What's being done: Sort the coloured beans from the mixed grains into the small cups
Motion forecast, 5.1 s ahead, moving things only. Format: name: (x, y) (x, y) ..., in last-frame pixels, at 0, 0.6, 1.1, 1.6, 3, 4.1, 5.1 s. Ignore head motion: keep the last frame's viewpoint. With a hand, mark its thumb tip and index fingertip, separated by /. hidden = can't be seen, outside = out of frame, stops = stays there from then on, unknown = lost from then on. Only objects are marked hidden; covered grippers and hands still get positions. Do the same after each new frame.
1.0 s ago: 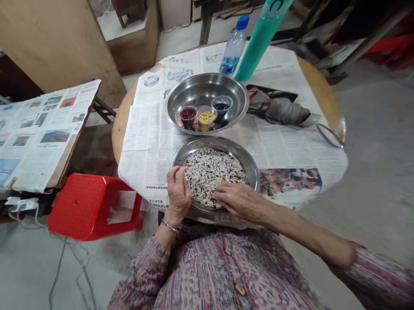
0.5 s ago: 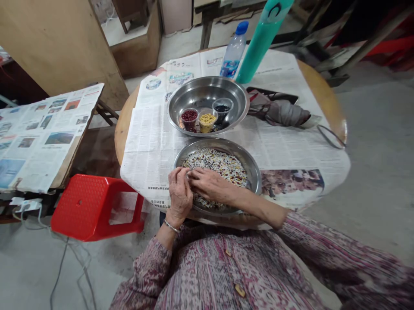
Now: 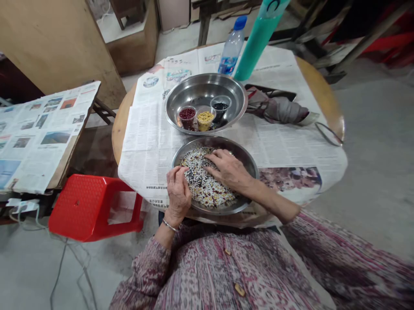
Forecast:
mixed grains and beans: (208, 178) (211, 171) (210, 179) (211, 181) (210, 178) (211, 170) (212, 171)
left hand: (182, 178)/(189, 168) (183, 178)/(190, 170) (183, 178)/(190, 170) (183, 178)/(189, 170) (206, 168)/(208, 153) (208, 181)/(211, 178) (212, 194)/(219, 189)
right hand: (207, 166)/(204, 160) (206, 183)/(196, 183) (205, 165)/(194, 163) (189, 165)/(185, 162) (219, 164)/(214, 157) (233, 176)/(222, 171) (230, 185)/(215, 181)

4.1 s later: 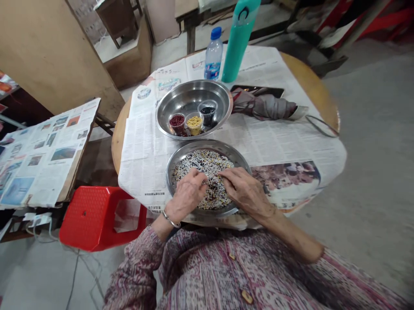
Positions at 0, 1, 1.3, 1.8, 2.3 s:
left hand: (203, 185)/(207, 181) (207, 197)/(214, 192) (209, 199)/(214, 201) (205, 178)/(208, 167) (206, 191)/(212, 193)
right hand: (227, 178)/(216, 174) (224, 187)/(209, 184) (227, 180)/(215, 177) (225, 180)/(217, 179) (221, 181)/(217, 181)

